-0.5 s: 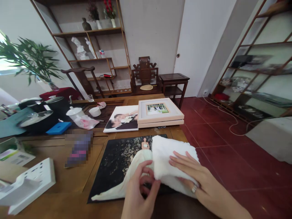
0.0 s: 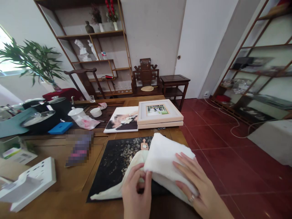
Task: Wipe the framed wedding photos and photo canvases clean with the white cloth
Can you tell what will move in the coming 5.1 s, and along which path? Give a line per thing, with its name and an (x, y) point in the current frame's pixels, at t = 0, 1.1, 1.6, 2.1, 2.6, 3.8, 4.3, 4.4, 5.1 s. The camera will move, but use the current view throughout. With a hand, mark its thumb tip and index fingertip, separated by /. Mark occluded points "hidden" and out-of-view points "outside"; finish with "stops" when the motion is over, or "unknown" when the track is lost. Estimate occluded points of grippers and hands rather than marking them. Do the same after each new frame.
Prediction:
white cloth: (169, 162) (108, 161) (111, 156) (112, 149) (112, 147) (116, 152) (109, 153) (107, 151) (112, 147)
left hand: (150, 172)/(151, 181) (109, 184)/(120, 173) (107, 179)/(120, 166) (114, 162)/(119, 144) (118, 157)/(123, 151) (124, 169)/(126, 172) (125, 159)/(122, 167) (122, 158)/(121, 164) (125, 153)/(123, 159)
right hand: (178, 184)/(172, 164) (161, 161)/(159, 148) (161, 158)/(157, 150) (161, 159)/(157, 151) (166, 157)/(160, 149) (164, 165)/(158, 149) (168, 154)/(162, 143) stops

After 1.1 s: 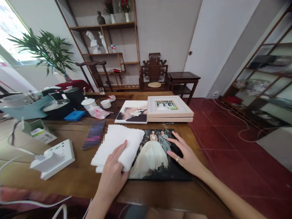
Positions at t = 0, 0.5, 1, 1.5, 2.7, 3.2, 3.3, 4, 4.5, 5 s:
white cloth: (118, 148) (120, 144) (121, 138) (121, 137) (124, 141) (118, 141) (117, 139) (121, 136) (135, 155) (124, 143)
left hand: (121, 166)/(130, 158) (120, 162)/(131, 153) (125, 149)/(130, 133) (129, 145)/(133, 140) (134, 156)/(136, 158) (135, 146)/(132, 153) (133, 145)/(131, 151) (135, 142)/(133, 147) (144, 173)/(148, 175) (135, 159)/(136, 164)
right hand: (170, 152)/(168, 140) (169, 149)/(166, 142) (170, 150)/(165, 142) (174, 149)/(169, 141) (172, 155)/(167, 141) (176, 146)/(171, 136) stops

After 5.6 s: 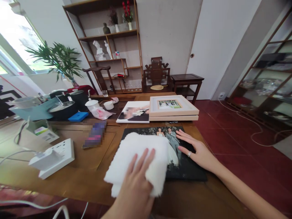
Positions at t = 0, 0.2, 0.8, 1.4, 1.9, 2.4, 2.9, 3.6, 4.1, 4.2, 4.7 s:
white cloth: (138, 163) (119, 139) (133, 153) (125, 159) (122, 134) (122, 170) (115, 137) (123, 136) (139, 176) (141, 169) (122, 139)
left hand: (148, 183)/(153, 179) (136, 146)/(133, 152) (149, 167)/(147, 171) (136, 182)/(136, 186) (138, 142)/(133, 149) (137, 191)/(141, 189) (132, 140)/(128, 145) (139, 144)/(134, 152) (154, 199)/(153, 196) (158, 196)/(155, 194) (139, 144)/(138, 148)

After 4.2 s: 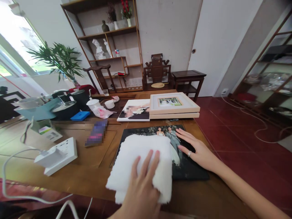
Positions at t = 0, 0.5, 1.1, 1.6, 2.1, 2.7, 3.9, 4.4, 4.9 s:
white cloth: (141, 166) (123, 137) (126, 141) (121, 161) (117, 151) (142, 145) (128, 143) (128, 143) (156, 157)
left hand: (158, 192)/(156, 190) (140, 142)/(138, 145) (139, 150)/(139, 156) (134, 179)/(133, 190) (134, 158)/(132, 168) (156, 158)/(157, 163) (145, 147)/(143, 151) (145, 147)/(144, 149) (177, 180)/(177, 179)

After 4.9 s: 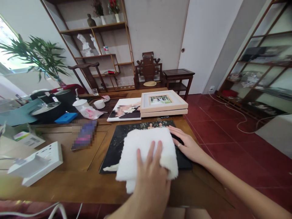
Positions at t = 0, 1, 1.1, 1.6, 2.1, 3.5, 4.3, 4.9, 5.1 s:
white cloth: (147, 155) (134, 134) (137, 139) (124, 143) (115, 142) (109, 148) (113, 146) (122, 154) (118, 132)
left hand: (167, 175)/(167, 174) (151, 144)/(151, 144) (151, 154)/(153, 155) (129, 157)/(136, 161) (117, 154)/(128, 152) (124, 163)/(122, 165) (133, 152)/(127, 163) (137, 172)/(135, 179) (135, 141)/(127, 152)
right hand: (171, 139)/(164, 130) (170, 139)/(164, 130) (170, 139)/(164, 130) (170, 140)/(164, 131) (170, 141)/(165, 131) (170, 140)/(165, 131) (167, 145)/(165, 131) stops

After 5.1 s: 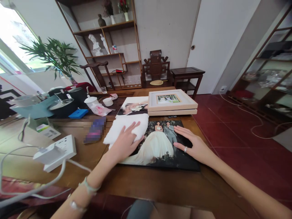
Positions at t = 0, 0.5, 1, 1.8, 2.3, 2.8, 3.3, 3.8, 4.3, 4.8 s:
white cloth: (126, 130) (117, 152) (117, 132) (116, 147) (125, 138) (127, 137) (146, 149) (142, 132) (152, 139) (157, 141)
left hand: (143, 139)/(135, 149) (133, 169)/(133, 171) (135, 139)/(128, 149) (135, 154)/(130, 165) (141, 150)/(136, 158) (146, 145)/(141, 152) (161, 169)/(162, 169) (160, 142)/(155, 148) (172, 156)/(170, 159) (181, 157)/(177, 159)
right hand: (175, 144)/(172, 130) (175, 144)/(172, 130) (175, 144)/(172, 130) (175, 144)/(173, 130) (174, 144)/(173, 130) (174, 143)/(172, 130) (174, 143)/(172, 129) (173, 143)/(171, 129) (177, 137)/(170, 129) (184, 132)/(176, 124)

